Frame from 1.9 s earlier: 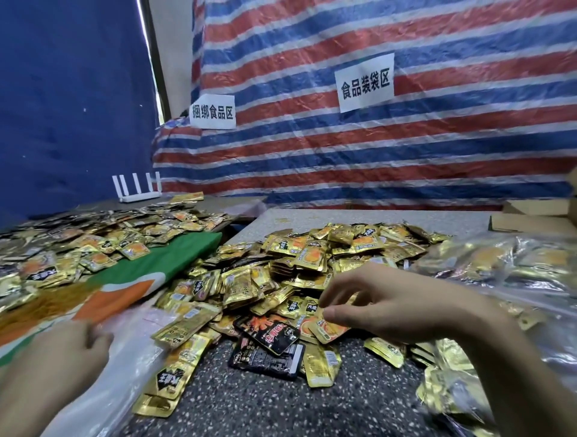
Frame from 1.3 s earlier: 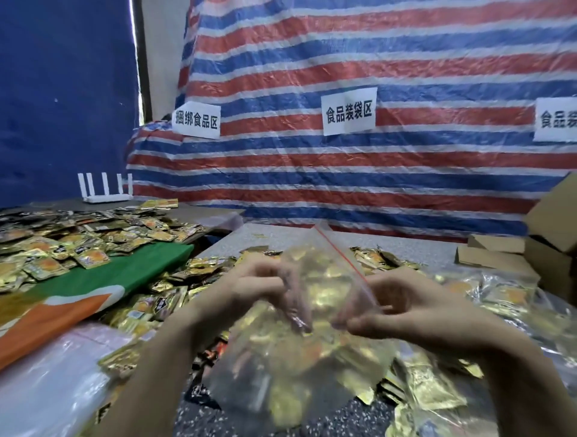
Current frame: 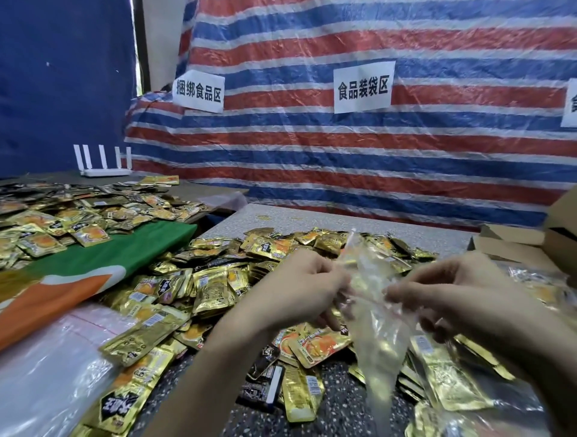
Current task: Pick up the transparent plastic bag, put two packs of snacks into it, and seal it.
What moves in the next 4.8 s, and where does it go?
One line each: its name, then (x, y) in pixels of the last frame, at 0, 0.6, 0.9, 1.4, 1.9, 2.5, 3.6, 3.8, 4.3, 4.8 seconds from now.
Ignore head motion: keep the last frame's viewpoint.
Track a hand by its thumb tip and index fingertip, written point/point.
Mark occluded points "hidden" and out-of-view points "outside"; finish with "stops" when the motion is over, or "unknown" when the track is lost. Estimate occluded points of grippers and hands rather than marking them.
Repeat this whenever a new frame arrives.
clear zip bag with red seal: (379, 324) (317, 336) (311, 318) (359, 325) (342, 333) (333, 364) (360, 360) (357, 356) (360, 356) (351, 379)
banded gold snack pack: (212, 290) (212, 290) (212, 290) (216, 285) (220, 242) (300, 265) (366, 409) (364, 405) (367, 406) (359, 417)
gold and orange snack pack: hidden hidden hidden hidden (219, 281) (219, 281) (219, 281) (219, 281) (248, 283) (301, 268)
left hand: (348, 274)/(354, 303) (295, 277)/(304, 294) (283, 252)/(292, 252) (214, 313)/(240, 286) (204, 221)/(213, 223) (298, 219)/(299, 229) (275, 288)/(268, 283) (258, 328)/(248, 300) (238, 263)/(242, 267) (297, 217)/(291, 216)
right hand: (381, 305)/(388, 315) (394, 326)/(369, 356) (364, 305)/(352, 319) (405, 306)/(382, 319) (375, 315)/(363, 323) (358, 336)/(349, 343) (398, 308)/(385, 309) (391, 313)/(377, 315) (393, 307)/(381, 308) (374, 310)/(356, 313)

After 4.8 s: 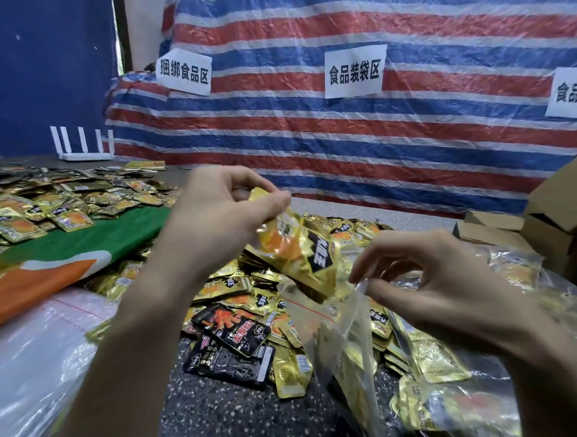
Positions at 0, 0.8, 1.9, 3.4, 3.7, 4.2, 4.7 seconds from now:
clear zip bag with red seal: (341, 351) (358, 349) (368, 360) (325, 331) (331, 331) (319, 349) (332, 343)
banded gold snack pack: (350, 383) (387, 385) (388, 386) (348, 362) (353, 362) (330, 378) (359, 360)
gold and orange snack pack: (293, 245) (337, 335) (347, 380) (287, 366) (292, 365) (303, 389) (318, 382)
left hand: (288, 195)/(282, 194) (300, 252)/(318, 251) (342, 323)/(347, 309) (268, 260)/(268, 257) (289, 256)/(283, 255) (314, 269)/(314, 270) (334, 276)/(333, 276)
right hand: (364, 285)/(347, 288) (394, 282)/(378, 290) (358, 284)/(362, 315) (405, 277)/(402, 260) (407, 272)/(399, 246) (315, 268)/(309, 247) (332, 283)/(333, 280)

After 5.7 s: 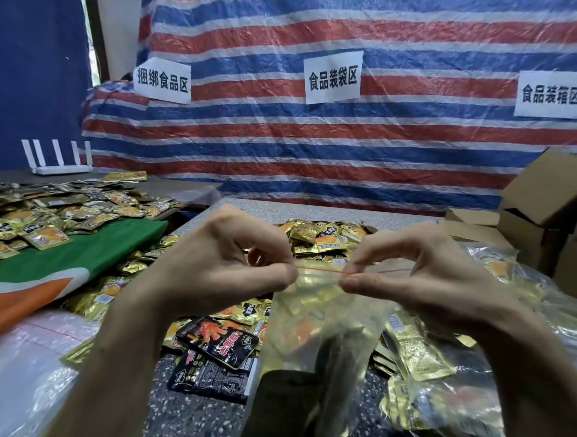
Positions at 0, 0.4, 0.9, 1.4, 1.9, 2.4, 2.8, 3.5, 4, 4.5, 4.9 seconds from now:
clear zip bag with red seal: (316, 351) (317, 348) (320, 341) (308, 340) (344, 316) (534, 268) (495, 280) hidden hidden hidden hidden
banded gold snack pack: (343, 380) (340, 380) (342, 375) (335, 364) (369, 354) hidden hidden hidden hidden hidden hidden
gold and orange snack pack: (284, 404) (278, 396) (282, 388) (283, 378) (309, 323) hidden hidden hidden hidden hidden hidden
clear zip bag with red seal: hidden hidden hidden hidden hidden hidden hidden outside outside (145, 350) (319, 356)
left hand: (301, 270)/(285, 289) (290, 267)/(277, 284) (279, 260)/(266, 279) (311, 256)/(302, 273) (351, 253)/(342, 239) (379, 295)/(378, 260) (394, 293)/(389, 256) (116, 354)/(104, 348) (24, 397)/outside (124, 310)/(149, 321) (279, 277)/(299, 281)
right hand: (339, 285)/(341, 285) (377, 283)/(373, 284) (409, 283)/(399, 277) (334, 359)/(312, 295) (366, 292)/(381, 302) (535, 269)/(534, 279) (494, 238)/(533, 262) (359, 324)/(322, 305) (358, 336)/(319, 309) (345, 342)/(314, 207) (353, 327)/(348, 331)

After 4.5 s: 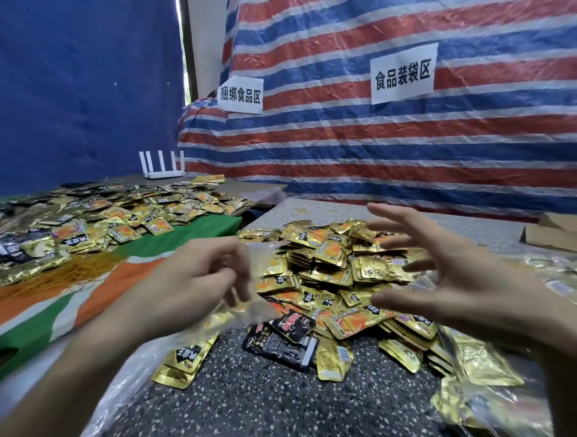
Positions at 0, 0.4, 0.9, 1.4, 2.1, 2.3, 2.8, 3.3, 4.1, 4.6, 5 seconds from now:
clear zip bag with red seal: (239, 297) (358, 313) (392, 294) (358, 268) (362, 296) (358, 293) (360, 310) (346, 311) (371, 293) (362, 294) (367, 289)
gold and orange snack pack: (275, 284) (275, 284) (275, 284) (275, 284) (275, 284) (280, 281) (286, 234) (343, 213) (358, 328) (358, 330) (364, 330)
black and red snack pack: (288, 323) (288, 323) (288, 323) (288, 323) (288, 323) (288, 323) (288, 323) (288, 323) (288, 323) (290, 313) (281, 273)
left hand: (221, 275)/(238, 283) (333, 263)/(350, 267) (417, 263)/(411, 276) (340, 225)/(341, 243) (298, 255)/(302, 253) (278, 296)/(281, 274) (288, 229)/(291, 226) (346, 215)/(348, 201) (305, 199)/(320, 205) (292, 328)/(306, 303) (300, 268)/(295, 253)
right hand: (381, 310)/(363, 205) (391, 303)/(389, 308) (407, 248)/(420, 264) (407, 257)/(393, 225) (383, 315)/(370, 292) (405, 321)/(360, 281) (377, 289)/(377, 300) (378, 273)/(374, 282) (415, 249)/(413, 257) (399, 260)/(390, 263) (404, 261)/(395, 265)

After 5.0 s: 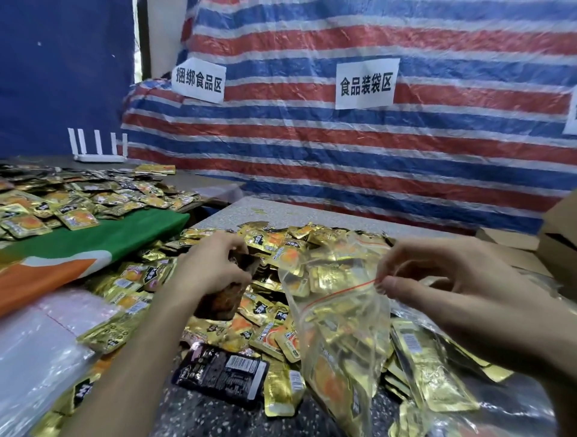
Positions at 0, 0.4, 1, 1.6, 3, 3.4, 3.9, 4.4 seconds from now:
clear zip bag with red seal: (341, 329) (325, 320) (351, 331) (334, 336) (341, 335) (348, 349) (349, 357) (339, 343)
gold and orange snack pack: (334, 387) (324, 378) (307, 376) (291, 374) (301, 374) (317, 389) (324, 394) (298, 386)
black and red snack pack: (227, 287) (265, 195) (344, 367) (349, 373) (365, 388) (378, 418) (381, 425) (361, 409)
left hand: (253, 278)/(247, 260) (269, 162)/(242, 158) (371, 231)/(340, 294) (308, 276)/(316, 280) (279, 266)/(280, 261) (314, 278)/(314, 274) (324, 290)/(322, 288) (284, 268)/(281, 282)
right hand: (382, 283)/(369, 286) (372, 284)/(362, 289) (367, 260)/(361, 261) (382, 334)/(397, 326) (417, 294)/(408, 269) (306, 277)/(305, 251) (321, 295)/(323, 286) (333, 284)/(342, 293)

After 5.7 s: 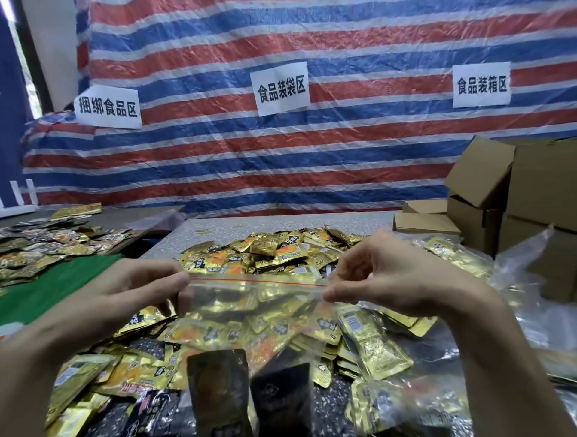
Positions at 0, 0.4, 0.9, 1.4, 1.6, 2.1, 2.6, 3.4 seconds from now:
clear zip bag with red seal: (252, 351) (282, 338) (267, 302) (465, 169) (393, 276) stops
gold and orange snack pack: (219, 392) (249, 378) (241, 325) hidden hidden hidden hidden hidden
black and red snack pack: (283, 399) (299, 384) (278, 336) (328, 298) (348, 283) (395, 248) stops
left hand: (179, 281)/(191, 294) (253, 388)/(264, 339) (251, 293)/(246, 292) (368, 205)/(364, 194) (394, 289)/(388, 288) (272, 318)/(274, 305) outside (203, 312)/(220, 316)
right hand: (318, 295)/(331, 301) (327, 285)/(335, 288) (331, 264)/(341, 272) (391, 256)/(380, 267) (393, 248)/(385, 263) (287, 285)/(284, 292) (275, 303)/(270, 309) (248, 340)/(247, 333)

